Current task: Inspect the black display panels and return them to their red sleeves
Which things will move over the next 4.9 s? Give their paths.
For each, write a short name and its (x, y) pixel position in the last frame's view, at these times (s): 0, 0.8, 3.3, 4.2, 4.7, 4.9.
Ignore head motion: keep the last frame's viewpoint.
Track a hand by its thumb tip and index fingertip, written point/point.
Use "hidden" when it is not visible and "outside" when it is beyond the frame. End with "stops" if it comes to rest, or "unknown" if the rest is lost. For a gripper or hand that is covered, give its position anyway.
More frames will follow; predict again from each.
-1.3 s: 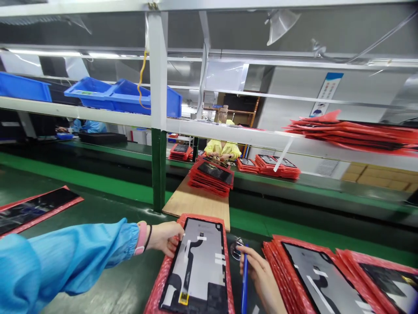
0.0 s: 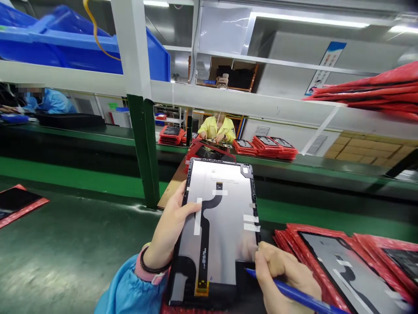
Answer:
blue pen: (297, 296) (339, 280) (343, 285) (266, 265) (276, 273) (282, 277)
black display panel: (217, 231) (215, 230) (233, 210) (202, 190) (212, 197) (211, 197)
left hand: (204, 203)/(201, 178) (198, 199)/(194, 175) (211, 203)/(206, 201) (171, 216)/(174, 218) (163, 185)/(166, 185) (164, 185)/(166, 184)
right hand: (254, 249)/(278, 292) (300, 226)/(274, 232) (305, 240)/(272, 217) (235, 241)/(264, 203) unknown

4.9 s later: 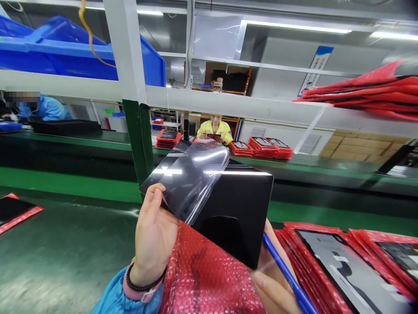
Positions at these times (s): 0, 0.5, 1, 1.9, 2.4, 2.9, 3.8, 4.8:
blue pen: (276, 272) (291, 283) (297, 282) (324, 298) (317, 293) (280, 285) hidden (320, 252)
black display panel: (209, 199) (211, 204) (214, 211) (201, 225) (211, 244) (213, 250) (221, 250) (253, 255)
left hand: (159, 187)/(162, 186) (156, 185)/(159, 186) (159, 185)/(160, 183) (152, 184)/(151, 187) (169, 190)/(181, 202) (168, 202)/(184, 214) (192, 246)/(205, 247) (223, 272)/(187, 210)

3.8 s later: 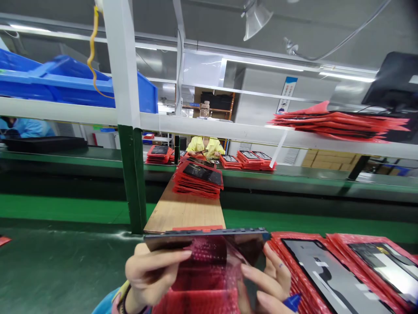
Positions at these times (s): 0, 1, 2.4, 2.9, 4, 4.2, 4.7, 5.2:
blue pen: hidden (288, 252) (277, 251) (288, 250) (279, 249) (266, 244) (234, 249) (238, 259)
black display panel: (206, 257) (239, 261) (228, 262) (229, 264) (228, 274) (224, 278) (202, 305) (202, 300)
red bubble-wrap sleeve: (196, 301) (196, 301) (196, 301) (196, 301) (196, 301) (196, 301) (196, 301) outside
left hand: (180, 258)/(191, 255) (209, 280)/(176, 224) (208, 271)/(204, 223) (188, 222)/(193, 206) (190, 213)/(193, 205) (185, 214)/(190, 208) (162, 280)/(162, 270) (191, 276)/(191, 259)

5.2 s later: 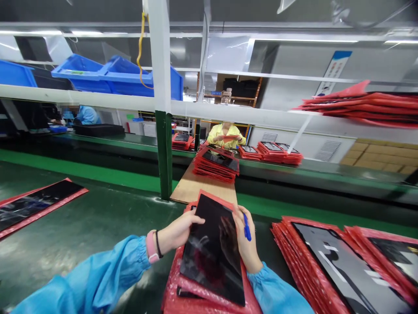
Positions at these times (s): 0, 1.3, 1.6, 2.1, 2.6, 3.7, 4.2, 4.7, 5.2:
blue pen: (247, 227) (263, 264) (256, 261) (258, 258) (280, 252) (265, 206) (275, 215) (284, 224) (270, 222)
black display panel: (214, 249) (148, 235) (145, 222) stops
red bubble-wrap sleeve: (212, 253) (150, 238) (146, 222) stops
black display panel: hidden (211, 251) (211, 251) (212, 250) (211, 240) (224, 182) (233, 196) (244, 195) (230, 200)
left hand: (208, 226)/(208, 217) (165, 218)/(165, 210) (185, 239)/(187, 228) (192, 229)/(191, 222) (201, 227)/(203, 207) (208, 193)/(216, 187) (226, 230)/(233, 218) (205, 187)/(207, 189) (189, 174)/(190, 174)
right hand: (237, 213)/(238, 208) (238, 239)/(237, 249) (225, 251)/(240, 268) (229, 246)/(242, 263) (253, 232)/(249, 237) (261, 193)/(244, 185) (258, 207)/(246, 192) (267, 212)/(255, 205) (255, 213)/(247, 203)

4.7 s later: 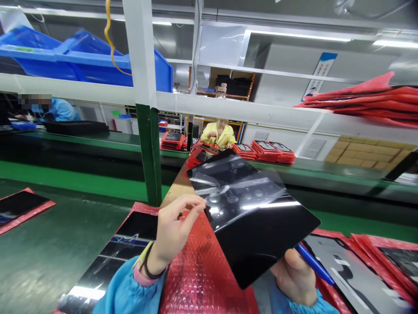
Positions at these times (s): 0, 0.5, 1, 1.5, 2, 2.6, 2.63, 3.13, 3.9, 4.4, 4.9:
blue pen: (313, 263) (293, 259) (254, 272) (272, 267) (305, 262) (303, 263) (303, 264) (284, 279) (287, 272) hidden hidden
black display panel: (251, 214) (234, 221) (201, 198) (204, 201) (200, 215) (214, 229) (215, 231) (216, 238) (217, 238) (237, 251) (263, 261)
left hand: (201, 205)/(204, 208) (180, 187)/(181, 187) (151, 188)/(155, 186) (152, 186)/(157, 185) (154, 185)/(155, 186) (167, 191)/(170, 198) (168, 192)/(173, 199) (175, 206)/(184, 211) (183, 219)/(190, 229) (195, 249)/(215, 265) (215, 268)/(238, 279)
right hand: (288, 244)/(267, 228) (271, 244)/(256, 226) (223, 279)/(221, 212) (232, 248)/(230, 219) (262, 246)/(250, 227) (258, 236)/(254, 224) (258, 235)/(254, 223) (237, 255)/(244, 211) (236, 270)/(269, 250) (264, 260)/(280, 275) unknown

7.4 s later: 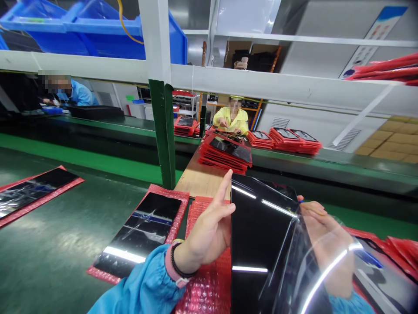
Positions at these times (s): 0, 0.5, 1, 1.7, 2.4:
blue pen: (361, 247) (355, 241) (338, 234) (268, 223) (278, 233)
black display panel: (271, 249) (269, 251) (271, 258) (231, 268) (223, 278)
red bubble-wrap sleeve: (210, 270) (210, 270) (210, 270) (210, 270) outside
left hand: (236, 206)/(229, 173) (233, 205)/(229, 173) (230, 202)/(230, 173) (188, 230)/(189, 217) (208, 237)/(200, 229)

